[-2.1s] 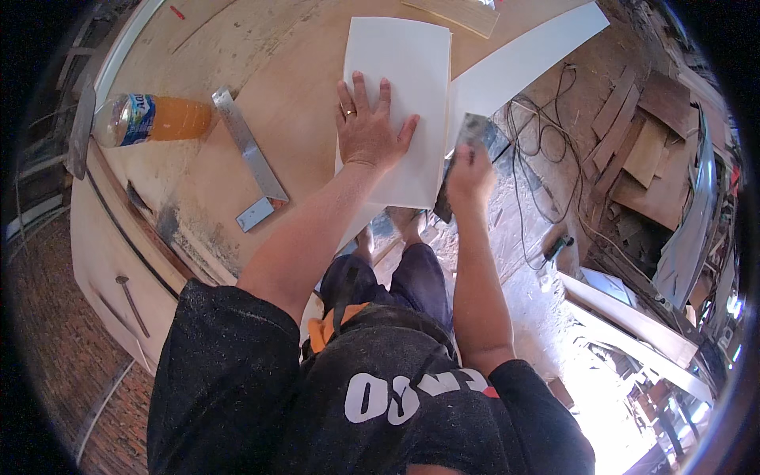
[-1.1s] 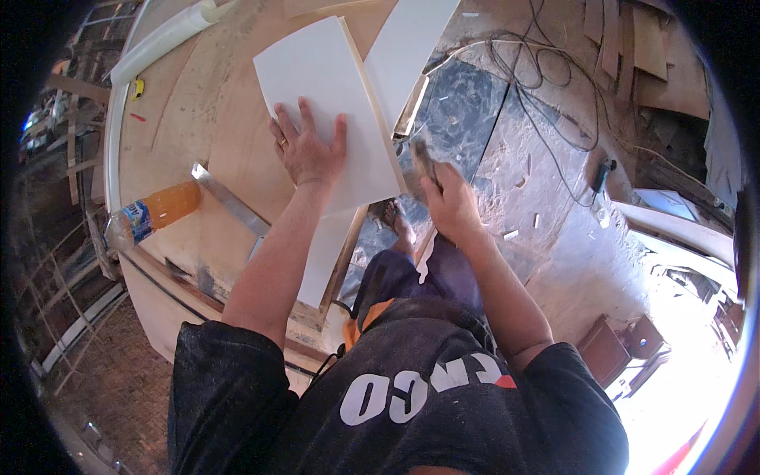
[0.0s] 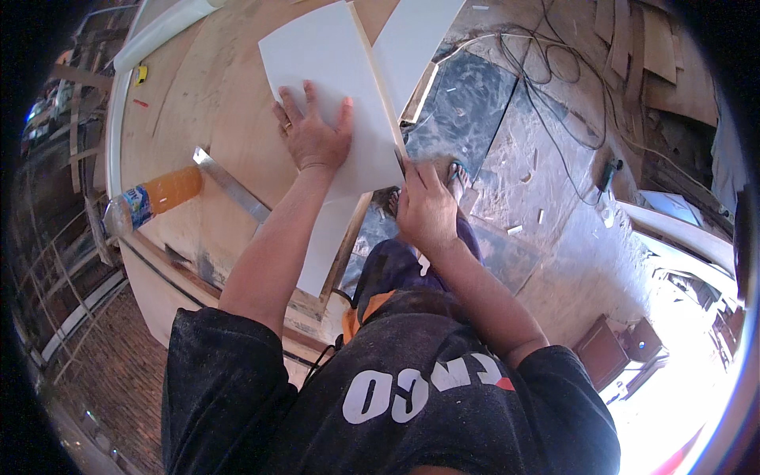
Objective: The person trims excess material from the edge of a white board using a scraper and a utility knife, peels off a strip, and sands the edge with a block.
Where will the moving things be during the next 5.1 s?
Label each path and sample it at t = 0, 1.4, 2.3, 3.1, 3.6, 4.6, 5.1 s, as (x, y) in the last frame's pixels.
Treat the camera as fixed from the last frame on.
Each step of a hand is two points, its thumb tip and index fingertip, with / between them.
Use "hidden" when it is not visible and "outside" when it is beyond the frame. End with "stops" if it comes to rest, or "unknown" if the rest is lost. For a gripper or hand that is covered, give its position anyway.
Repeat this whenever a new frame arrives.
flat dark metal scraper blade: (403, 166) (399, 134) (380, 79) (364, 33) (348, 2) (390, 91) (412, 186)
left hand: (348, 103)/(305, 83) (351, 102)/(308, 81) (350, 103)/(307, 84) (353, 106)/(309, 87) (354, 107)/(311, 88) (352, 109)/(310, 87) (307, 115)/(276, 115)
right hand: (406, 191)/(407, 160) (400, 154)/(398, 131) (383, 101)/(383, 85) (364, 45)/(367, 41) (353, 12)/(358, 5) (386, 69)/(386, 69) (404, 166)/(395, 161)

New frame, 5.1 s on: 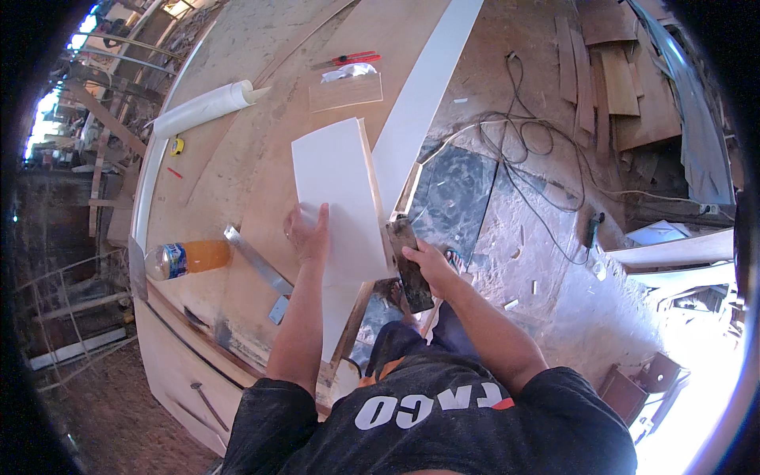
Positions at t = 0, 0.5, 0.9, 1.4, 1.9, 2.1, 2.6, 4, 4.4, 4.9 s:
white laminated board: (342, 199) (333, 223) (353, 210) (350, 203) (347, 207) (347, 207) (342, 204) stops
flat dark metal scraper blade: (410, 265) (400, 300) (445, 288) (455, 275) (465, 285) (478, 263) (430, 232) (427, 244) (429, 240) (427, 224)
left hand: (325, 207)/(299, 205) (300, 197)/(297, 221) (323, 173)/(307, 196) (380, 185)/(364, 176) (414, 255)/(411, 254) (424, 292)/(422, 277) (355, 197)/(326, 173) (357, 199)/(329, 172) unknown
right hand: (402, 249)/(395, 246) (390, 286)/(382, 282) (439, 271)/(433, 265) (451, 266)/(446, 254) (461, 273)/(459, 261) (464, 251)/(468, 240) (414, 216)/(417, 208) (425, 257)/(427, 235) (427, 255)/(427, 233) (426, 242)/(428, 221)

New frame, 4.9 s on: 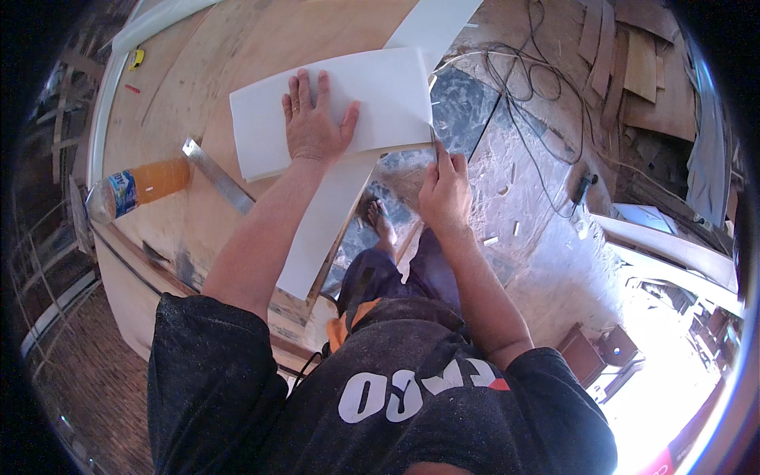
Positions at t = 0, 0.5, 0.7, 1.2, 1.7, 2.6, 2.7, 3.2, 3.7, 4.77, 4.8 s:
white laminated board: (332, 109) (331, 111) (331, 111) (330, 113) (329, 111) (330, 112) (331, 111) (333, 107) (335, 107) (355, 111) (350, 108)
flat dark metal scraper blade: (436, 145) (436, 134) (436, 132) (435, 119) (433, 101) (463, 67) (482, 77) (440, 140) (442, 125) (496, 204) (491, 202)
right hand: (432, 167)/(437, 142) (434, 153)/(438, 136) (432, 151)/(437, 135) (432, 136)/(436, 119) (430, 114)/(435, 102) (457, 48)/(461, 44) (467, 54)/(468, 54) (427, 143)/(441, 123) (416, 120)/(430, 110) (478, 186)/(486, 181) (474, 183)/(482, 178)

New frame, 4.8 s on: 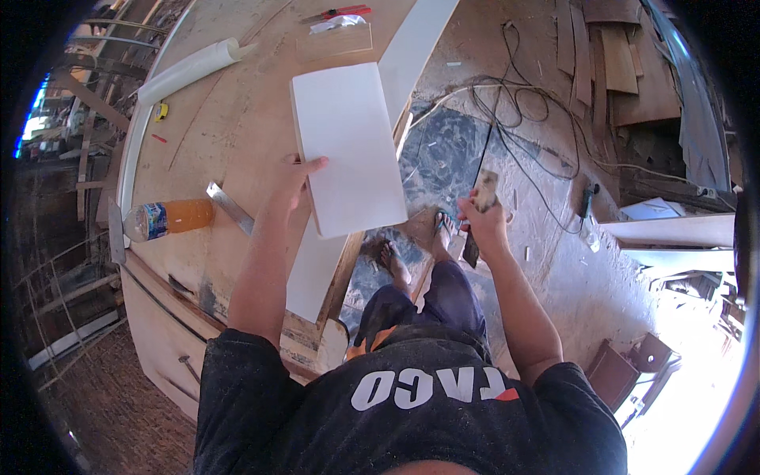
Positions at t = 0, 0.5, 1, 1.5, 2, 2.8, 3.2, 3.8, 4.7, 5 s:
white laminated board: (348, 150) (355, 148) (357, 131) stops
flat dark metal scraper blade: (480, 216) (419, 222) (437, 213) (424, 217) (422, 212) (423, 206) (423, 210) (424, 201) (420, 179) (417, 166)
left hand: (325, 161)/(315, 157) (353, 164)/(321, 141) (357, 146)/(322, 131) (368, 150)/(333, 126) (369, 150)/(334, 125) (371, 151)/(339, 126) stops
right hand: (460, 200)/(469, 196) (396, 213)/(408, 204) (426, 196)/(425, 195) (424, 226)/(423, 212) (419, 223)/(423, 203) (419, 213)/(423, 195) (421, 221)/(425, 200) (421, 214)/(427, 197) (417, 193)/(421, 183) (414, 181)/(417, 172)

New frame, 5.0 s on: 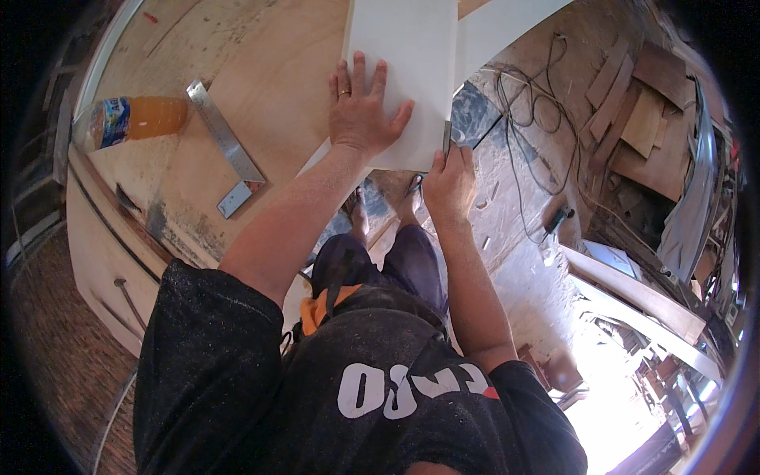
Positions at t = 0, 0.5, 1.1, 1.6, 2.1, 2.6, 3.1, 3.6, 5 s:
flat dark metal scraper blade: (446, 140) (449, 120) (451, 99) (452, 96) (454, 77) (454, 57) (456, 47) (482, 22) (448, 155)
right hand: (438, 155)/(443, 146) (442, 134)/(450, 123) (444, 109)/(452, 100) (446, 106)/(453, 98) (447, 81)/(454, 76) (450, 58)/(454, 58) (449, 31)/(454, 34) (481, 0)/(485, 7) (434, 161)/(445, 147)

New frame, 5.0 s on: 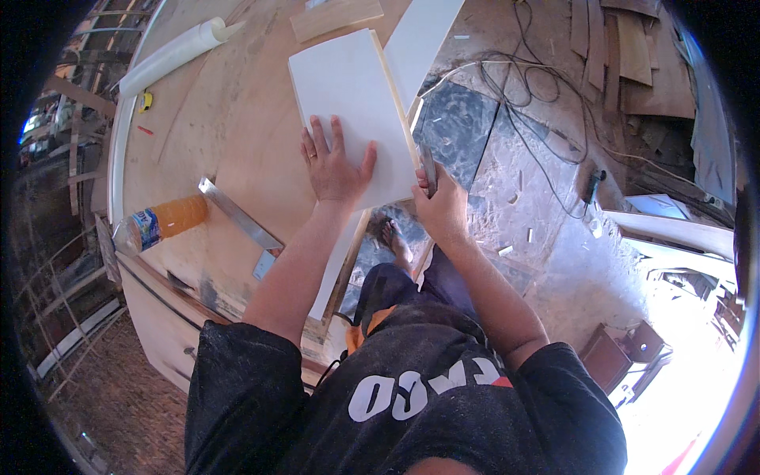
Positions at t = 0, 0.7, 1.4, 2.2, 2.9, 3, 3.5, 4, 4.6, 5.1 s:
white laminated board: (354, 119) (354, 120) (355, 120) (352, 141) (348, 160) (347, 157) (350, 156) (343, 141) stops
flat dark metal scraper blade: (429, 173) (440, 193) (427, 206) (415, 206) (453, 184) (450, 154) (409, 70) (449, 138) (459, 183) (441, 182)
left hand: (370, 145)/(333, 118) (369, 144)/(332, 117) (368, 143)/(331, 116) (374, 138)/(320, 113) (392, 151)/(349, 104) (389, 149)/(349, 103) (374, 219)/(338, 167) (325, 207)/(311, 160) (374, 124)/(340, 97) (370, 127)/(337, 97)
right hand: (417, 183)/(424, 167) (428, 199)/(435, 189) (424, 217)/(428, 193) (390, 195)/(402, 186) (440, 160)/(444, 156) (434, 133)/(439, 128) (400, 90)/(405, 73) (428, 139)/(439, 127) (450, 161)/(448, 159) (445, 191)/(441, 174)

